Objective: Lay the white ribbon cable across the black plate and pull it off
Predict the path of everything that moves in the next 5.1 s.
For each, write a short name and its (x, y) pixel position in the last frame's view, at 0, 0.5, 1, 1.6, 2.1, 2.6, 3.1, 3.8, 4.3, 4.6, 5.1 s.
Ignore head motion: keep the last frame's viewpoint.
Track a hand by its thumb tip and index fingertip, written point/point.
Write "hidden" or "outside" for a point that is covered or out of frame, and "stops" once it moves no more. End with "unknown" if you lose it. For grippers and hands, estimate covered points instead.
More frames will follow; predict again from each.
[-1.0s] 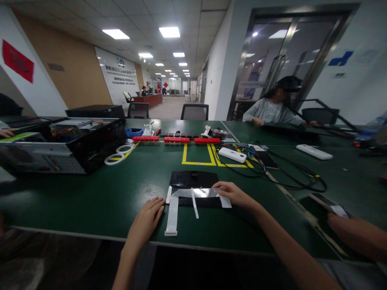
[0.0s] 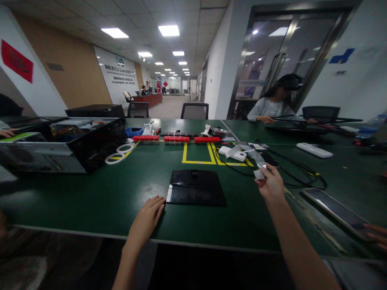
white ribbon cable: (244, 147) (245, 147) (227, 142) (198, 192) (194, 191) (194, 191) (194, 191) (194, 191) (193, 190) (194, 184) (244, 147)
left hand: (163, 206)/(167, 200) (163, 206)/(168, 200) (163, 206)/(167, 200) (163, 206)/(167, 200) (171, 205)/(176, 196) (196, 208)/(199, 196) (199, 207)/(199, 197) (194, 206)/(195, 193) (161, 205)/(164, 198) stops
right hand: (259, 166)/(264, 164) (259, 166)/(265, 162) (249, 168)/(252, 162) (225, 188)/(221, 186) (217, 190)/(213, 187) (217, 190)/(213, 188) (217, 191)/(213, 188) (217, 191)/(213, 189) (217, 190)/(213, 188) (219, 185)/(216, 182) (259, 166)/(265, 166)

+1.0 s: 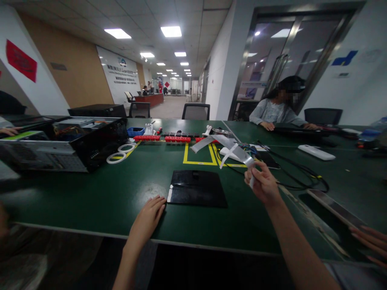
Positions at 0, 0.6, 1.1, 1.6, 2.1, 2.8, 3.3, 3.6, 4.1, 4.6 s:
white ribbon cable: (229, 143) (199, 192) (195, 191) (196, 191) (196, 192) (195, 192) (194, 191) (195, 185) (246, 148) (246, 155)
left hand: (164, 206)/(168, 200) (164, 206)/(168, 200) (172, 205)/(177, 197) (197, 209)/(200, 197) (200, 208)/(200, 198) (195, 207)/(196, 194) (162, 205)/(165, 198) stops
right hand: (251, 170)/(254, 163) (227, 190)/(223, 187) (218, 191)/(214, 188) (218, 191)/(214, 189) (218, 192)/(214, 189) (218, 192)/(214, 190) (218, 191)/(214, 189) (221, 186)/(218, 183) (261, 168)/(266, 167) (264, 170)/(270, 169)

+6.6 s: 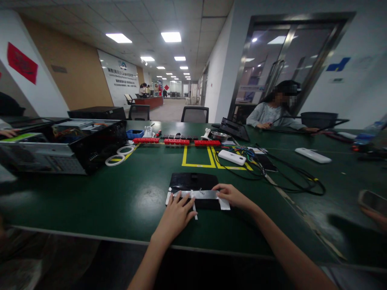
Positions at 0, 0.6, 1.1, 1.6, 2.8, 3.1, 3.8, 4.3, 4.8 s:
white ribbon cable: (193, 194) (193, 194) (193, 194) (194, 189) (241, 152) (221, 154) (194, 194) stops
left hand: (195, 213)/(197, 199) (193, 213)/(196, 200) (183, 206)/(186, 194) (164, 207)/(168, 201) (163, 207)/(167, 202) (163, 207)/(168, 202) (163, 206)/(167, 201) (191, 211)/(194, 199) (195, 211)/(196, 200)
right hand: (217, 195)/(212, 192) (216, 195)/(212, 193) (217, 196)/(212, 193) (217, 191)/(216, 188) (253, 168)/(257, 166) (243, 173)/(243, 168) (218, 195)/(215, 192) stops

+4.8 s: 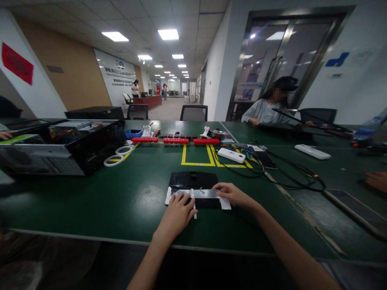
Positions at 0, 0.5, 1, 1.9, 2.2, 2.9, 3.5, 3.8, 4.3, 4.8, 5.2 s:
white ribbon cable: (193, 193) (194, 193) (193, 193) (215, 156) (249, 148) (245, 148) (209, 174) (195, 191) (192, 192) stops
left hand: (195, 210)/(196, 199) (195, 208)/(197, 199) (170, 201)/(172, 193) (160, 206)/(164, 201) (160, 206)/(164, 201) (160, 207)/(163, 201) (160, 206)/(164, 201) (160, 206)/(163, 201) (172, 207)/(177, 198) (194, 214)/(195, 198) (199, 214)/(196, 198)
right hand: (217, 194)/(212, 191) (217, 194)/(213, 191) (217, 194)/(213, 192) (239, 171)/(238, 167) (265, 169)/(270, 167) (259, 164)/(264, 162) (240, 181)/(235, 175) (221, 190)/(216, 188) (217, 193)/(212, 190) stops

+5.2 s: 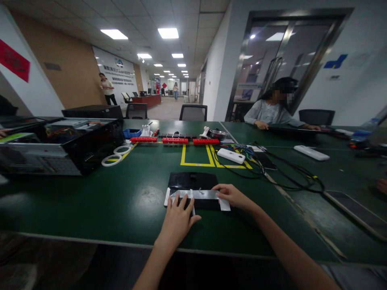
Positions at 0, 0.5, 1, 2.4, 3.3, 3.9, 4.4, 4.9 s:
white ribbon cable: (192, 194) (192, 194) (192, 194) (244, 155) (204, 177) (191, 191) stops
left hand: (198, 216)/(195, 199) (197, 216)/(195, 198) (163, 203)/(166, 194) (155, 208)/(158, 201) (155, 208)/(158, 202) (156, 207)/(159, 200) (190, 211)/(192, 195) (195, 216)/(195, 201)
right hand: (215, 195)/(212, 192) (216, 195)/(212, 193) (216, 196)/(212, 193) (266, 168)/(272, 168) (235, 182)/(231, 178) (216, 192)/(213, 190) stops

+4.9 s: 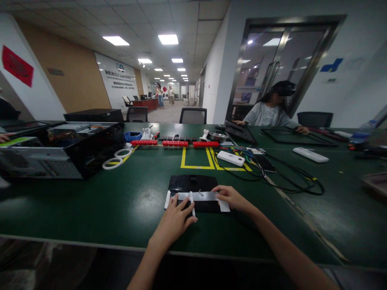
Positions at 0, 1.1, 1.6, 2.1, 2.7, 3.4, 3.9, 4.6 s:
white ribbon cable: (192, 196) (192, 196) (194, 189) (243, 150) (244, 151) (194, 196) stops
left hand: (196, 219)/(195, 203) (172, 203)/(175, 193) (162, 208)/(164, 201) (162, 209)/(165, 203) (162, 210)/(165, 203) (161, 209)/(165, 202) (166, 208)/(171, 199) (198, 219)/(196, 201)
right hand: (215, 196)/(212, 194) (216, 197)/(212, 194) (219, 190)/(216, 188) (261, 170)/(266, 171) (258, 168)/(263, 166) (220, 196)/(218, 193) (216, 197)/(214, 195) (216, 197)/(214, 194)

